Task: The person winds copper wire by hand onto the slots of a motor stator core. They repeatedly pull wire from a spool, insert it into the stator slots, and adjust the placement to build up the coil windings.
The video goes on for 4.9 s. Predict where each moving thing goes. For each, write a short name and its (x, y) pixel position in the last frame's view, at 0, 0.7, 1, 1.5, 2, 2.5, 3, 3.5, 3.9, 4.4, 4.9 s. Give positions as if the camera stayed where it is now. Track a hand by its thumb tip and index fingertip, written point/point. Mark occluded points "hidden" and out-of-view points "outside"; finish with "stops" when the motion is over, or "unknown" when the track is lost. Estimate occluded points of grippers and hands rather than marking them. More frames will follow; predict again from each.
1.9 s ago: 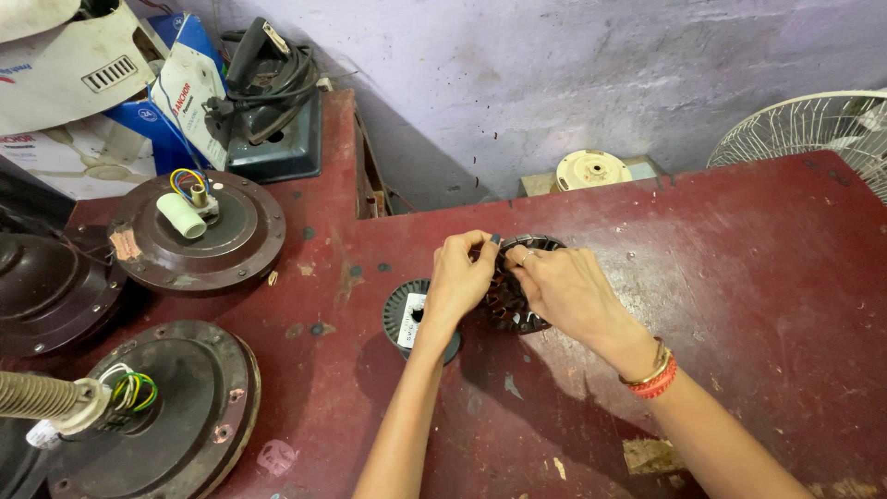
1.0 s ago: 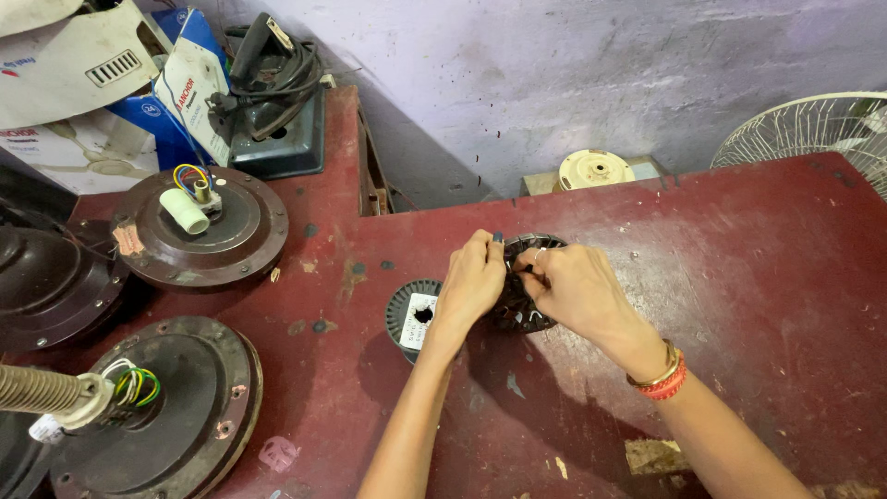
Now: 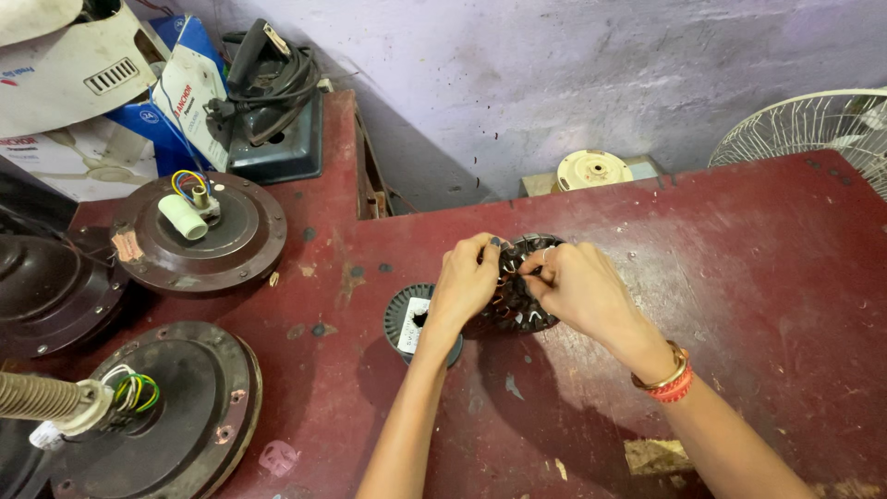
spool of copper wire with white label: (414, 326) (414, 326) (414, 326) (414, 326) (414, 326) (418, 270) (323, 271) (213, 309) (343, 326) (335, 329) (335, 329)
left hand: (492, 242)/(501, 242) (492, 244)/(502, 245) (513, 249)/(513, 242) (510, 247)/(513, 239) (475, 299)/(468, 250) (424, 283)/(406, 230) (284, 246)/(278, 211) (128, 290)/(200, 238) (347, 356)/(363, 281) (518, 270)/(508, 221) (514, 264)/(516, 242)
right hand: (537, 281)/(525, 269) (561, 295)/(534, 288) (558, 292)/(542, 288) (564, 314)/(549, 323) (561, 320)/(549, 327) (564, 322)/(554, 335) (572, 315)/(564, 329) (584, 310)/(572, 321) (580, 308)/(571, 321) (582, 309)/(569, 322) (594, 285)/(575, 291)

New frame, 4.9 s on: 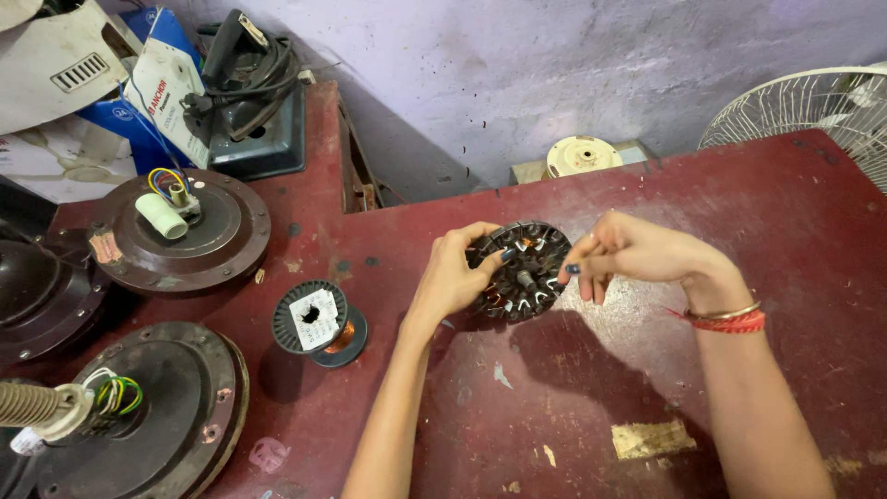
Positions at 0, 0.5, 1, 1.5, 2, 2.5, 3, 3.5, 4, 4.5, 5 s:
left hand: (500, 254)/(501, 232) (503, 255)/(503, 234) (510, 251)/(507, 227) (510, 253)/(517, 214) (504, 256)/(501, 218) (500, 256)/(494, 222) (505, 252)/(491, 226) (511, 259)/(505, 238) (514, 262)/(506, 240) (511, 266)/(504, 247) (510, 265)/(505, 232)
right hand: (581, 273)/(562, 279) (554, 221)/(527, 220) (534, 238)/(507, 222) (528, 244)/(504, 223) (518, 250)/(495, 224) (514, 254)/(488, 219) (512, 253)/(492, 224) (523, 259)/(511, 226) (532, 252)/(523, 218) (535, 248)/(535, 231) (606, 336)/(586, 341)

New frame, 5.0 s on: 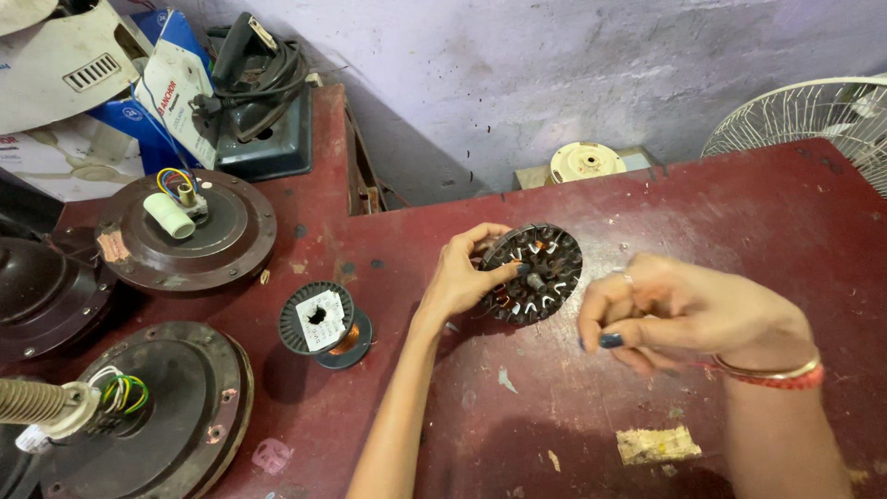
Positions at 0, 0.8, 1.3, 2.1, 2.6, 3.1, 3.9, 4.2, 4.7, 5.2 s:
left hand: (517, 269)/(512, 235) (515, 271)/(517, 240) (517, 287)/(527, 232) (520, 264)/(521, 241) (520, 263)/(524, 249) (522, 262)/(522, 242) (521, 263)/(528, 223) (523, 261)/(518, 232) (524, 266)/(517, 239) (526, 264)/(517, 240)
right hand: (614, 340)/(594, 346) (635, 347)/(595, 360) (630, 317)/(601, 333) (604, 199)/(577, 175) (568, 219)/(540, 171) (560, 234)/(525, 211) (559, 233)/(529, 210) (563, 232)/(526, 208) (541, 242)/(518, 221) (546, 253)/(524, 239)

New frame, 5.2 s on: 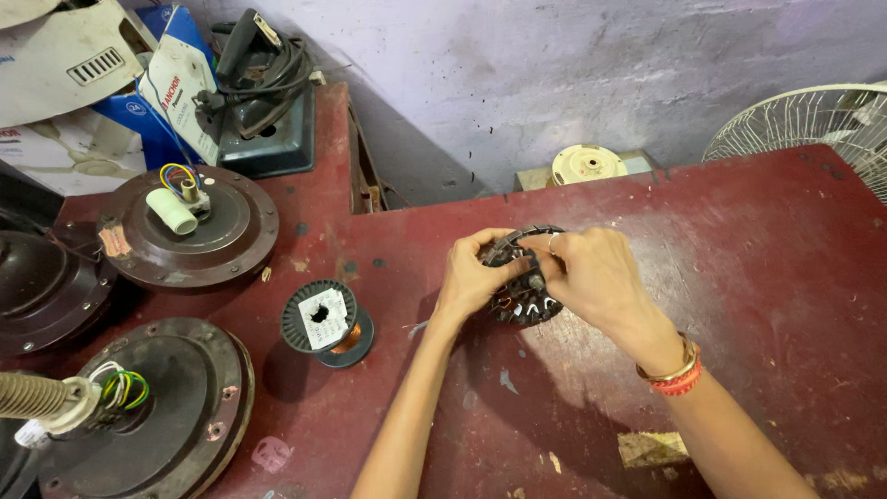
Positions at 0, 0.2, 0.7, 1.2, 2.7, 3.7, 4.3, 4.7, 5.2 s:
right hand: (546, 253)/(525, 238) (555, 258)/(529, 245) (576, 274)/(544, 269) (596, 301)/(567, 303) (554, 242)/(519, 209) (522, 255)/(500, 224) (520, 259)/(516, 250) (533, 262)/(527, 254) (530, 266)/(522, 256)

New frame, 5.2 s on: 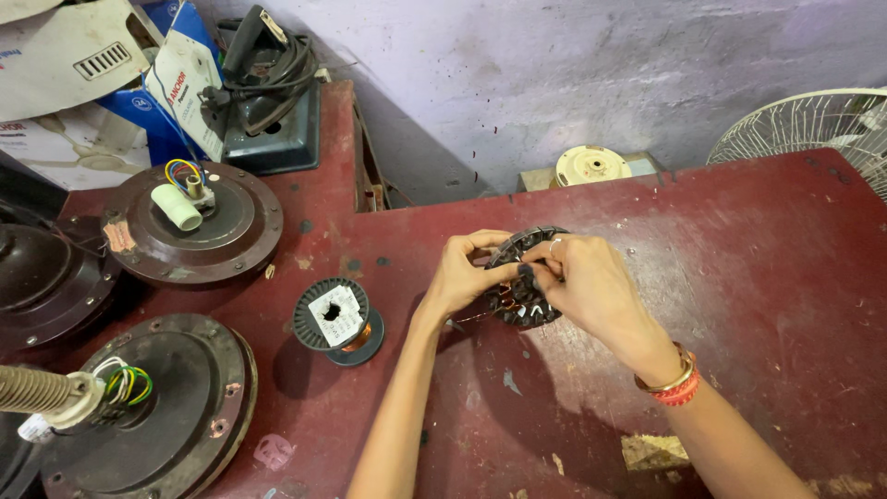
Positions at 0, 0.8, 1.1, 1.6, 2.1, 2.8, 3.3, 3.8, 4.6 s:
left hand: (518, 271)/(516, 242) (514, 271)/(511, 241) (509, 271)/(513, 236) (512, 271)/(519, 234) (516, 259)/(528, 236) (511, 261)/(521, 244) (515, 256)/(522, 236) (515, 262)/(529, 222) (515, 258)/(524, 240)
right hand: (535, 268)/(527, 258) (563, 294)/(544, 288) (571, 302)/(558, 294) (584, 252)/(576, 265) (587, 272)/(592, 295) (586, 227)/(546, 213) (572, 227)/(541, 209) (550, 240)/(522, 215) (548, 238)/(520, 219)

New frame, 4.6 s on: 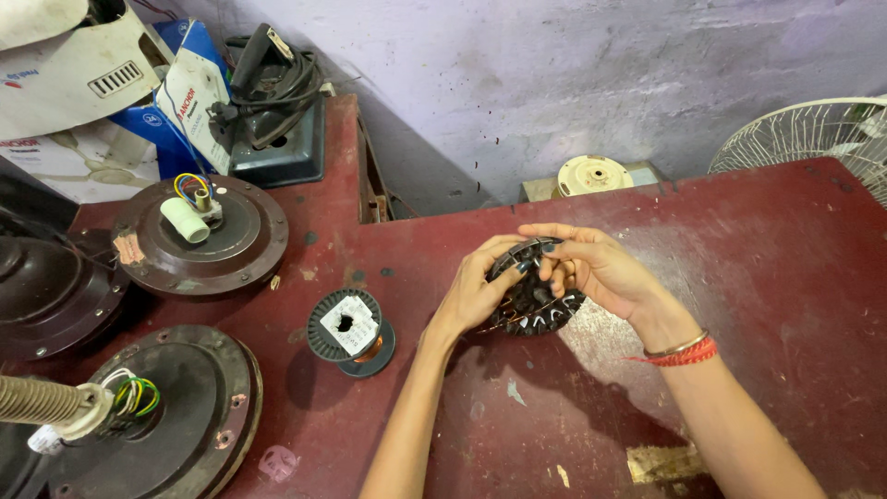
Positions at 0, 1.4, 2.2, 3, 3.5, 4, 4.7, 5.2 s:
spool of copper wire with white label: (351, 333) (351, 333) (351, 333) (351, 333) (351, 333) (351, 333) (351, 333) (377, 270)
left hand: (520, 269)/(528, 251) (523, 272)/(521, 253) (520, 275)/(518, 245) (519, 271)/(522, 250) (518, 270)/(523, 250) (519, 271)/(524, 251) (455, 333)/(428, 251) (379, 266)/(351, 234)
right hand: (553, 249)/(525, 230) (547, 278)/(544, 272) (559, 296)/(553, 291) (567, 315)/(558, 311) (569, 336)/(568, 339) (584, 345)/(585, 357) (569, 364)/(568, 369) (572, 364)/(568, 371)

